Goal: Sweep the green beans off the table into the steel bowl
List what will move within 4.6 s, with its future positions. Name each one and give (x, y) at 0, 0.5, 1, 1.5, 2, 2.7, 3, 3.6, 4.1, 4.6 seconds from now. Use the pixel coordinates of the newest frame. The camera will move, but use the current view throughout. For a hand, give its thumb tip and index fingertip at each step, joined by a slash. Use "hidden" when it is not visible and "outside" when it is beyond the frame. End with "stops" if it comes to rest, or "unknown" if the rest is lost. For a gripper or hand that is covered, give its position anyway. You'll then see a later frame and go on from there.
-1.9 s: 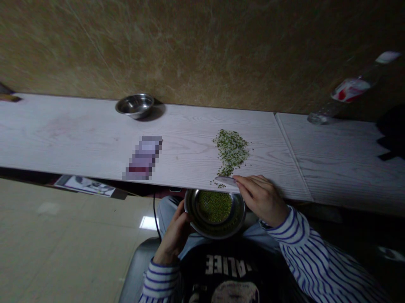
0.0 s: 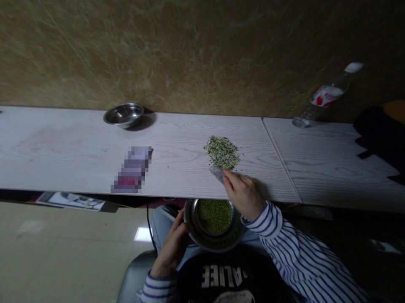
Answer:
clear plastic scraper: (218, 174) (228, 166) (234, 176) (232, 184) (237, 187) (246, 183) (243, 190) (242, 189) (241, 189) (242, 185)
right hand: (226, 178)/(221, 170) (239, 169)/(232, 163) (246, 179)/(239, 175) (246, 189)/(237, 185) (249, 190)/(242, 186) (260, 189)/(253, 184) (258, 195)/(249, 190) (257, 193)/(248, 189) (255, 192)/(246, 188) (255, 189)/(247, 185)

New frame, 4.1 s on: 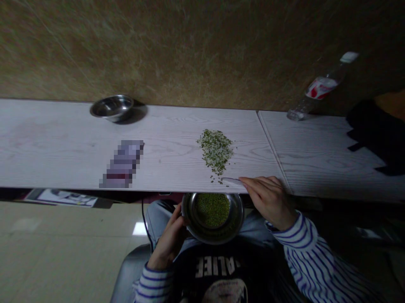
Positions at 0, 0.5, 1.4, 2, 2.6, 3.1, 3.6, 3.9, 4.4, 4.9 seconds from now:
clear plastic scraper: (233, 182) (234, 178) (233, 175) (231, 175) (230, 175) (225, 176) (231, 167) (223, 169) (219, 174) (226, 177)
right hand: (247, 185)/(238, 181) (247, 182)/(239, 178) (244, 179)/(237, 174) (243, 179)/(236, 175) (242, 177)/(235, 173) (238, 179)/(231, 175) (241, 171)/(234, 166) (232, 171)/(225, 167) (231, 175)/(222, 172) (238, 180)/(231, 175)

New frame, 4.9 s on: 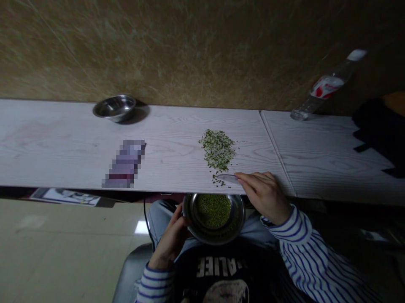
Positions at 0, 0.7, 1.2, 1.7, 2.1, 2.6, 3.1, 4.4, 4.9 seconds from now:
clear plastic scraper: (228, 178) (232, 173) (235, 170) (231, 173) (233, 176) (228, 178) (228, 172) (223, 169) (222, 168)
right hand: (241, 181)/(234, 176) (243, 178)/(236, 172) (245, 173)/(239, 167) (242, 176)/(235, 170) (245, 179)/(238, 174) (240, 180)/(233, 176) (239, 174)/(232, 170) (235, 171)/(229, 167) (231, 170)/(225, 165)

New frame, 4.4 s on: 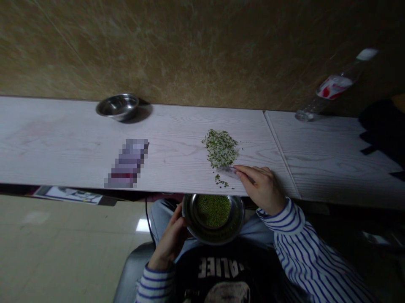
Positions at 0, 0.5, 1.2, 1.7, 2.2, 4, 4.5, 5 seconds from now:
steel bowl of green beans: (213, 218) (211, 218) (216, 217) (219, 216) (209, 218) (215, 227) (216, 224) (216, 221)
clear plastic scraper: (227, 170) (225, 169) (229, 177) (228, 184) (212, 170) (261, 183) (265, 175) (253, 155)
left hand: (190, 218)/(191, 200) (189, 219)/(189, 201) (194, 219)/(192, 200) (199, 219)/(196, 199) (187, 223)/(187, 203) (193, 234)/(191, 214) (195, 236)/(194, 215) (196, 230)/(194, 212)
right hand: (239, 172)/(232, 168) (235, 171)/(229, 166) (241, 178)/(234, 173) (237, 188)/(232, 179) (221, 168)/(215, 163) (271, 184)/(266, 175) (274, 178)/(270, 168) (261, 156)/(260, 148)

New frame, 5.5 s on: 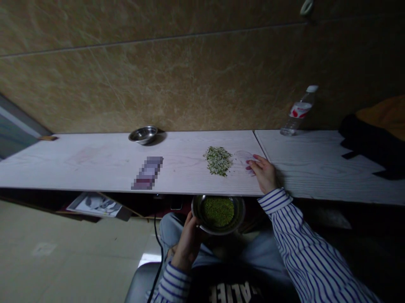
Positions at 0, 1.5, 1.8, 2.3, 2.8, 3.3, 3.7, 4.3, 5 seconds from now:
steel bowl of green beans: (218, 214) (215, 208) (215, 208) (215, 208) (217, 207) (217, 208) (215, 207) stops
clear plastic scraper: (244, 161) (238, 167) (223, 175) (219, 162) (223, 154) (221, 149) (208, 151) (198, 152) (198, 169)
left hand: (203, 217)/(201, 208) (198, 206)/(198, 196) (198, 207)/(197, 198) (198, 204)/(195, 196) (200, 203)/(199, 195) (201, 206)/(199, 196) (198, 206)/(197, 197) stops
right hand: (249, 161)/(251, 155) (242, 166)/(241, 163) (231, 171)/(225, 169) (225, 160)/(219, 158) (228, 152)/(224, 150) (227, 149)/(221, 147) (215, 151)/(210, 149) (205, 149)/(202, 151) (205, 163)/(203, 166)

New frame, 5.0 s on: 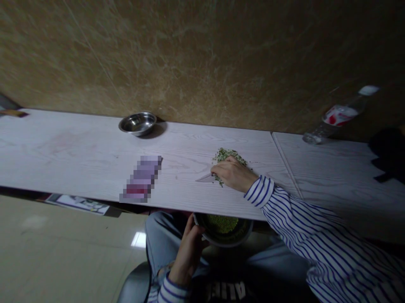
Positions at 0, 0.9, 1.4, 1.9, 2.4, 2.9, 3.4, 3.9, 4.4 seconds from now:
steel bowl of green beans: (223, 228) (226, 229) (225, 230) (229, 231) stops
clear plastic scraper: (207, 178) (227, 184) (220, 189) (234, 178) (247, 178) (248, 189) (254, 184) (253, 187) (251, 191)
left hand: (203, 227)/(202, 211) (208, 228)/(206, 213) (209, 227)/(207, 212) (211, 228)/(207, 213) (211, 229)/(208, 213) stops
right hand: (216, 172)/(213, 175) (239, 187)/(230, 183) (228, 193)/(222, 182) (242, 181)/(237, 172) (258, 181)/(251, 177) (261, 191)/(254, 189) (266, 189)/(259, 185) (267, 193)/(259, 189) (267, 197)/(258, 194)

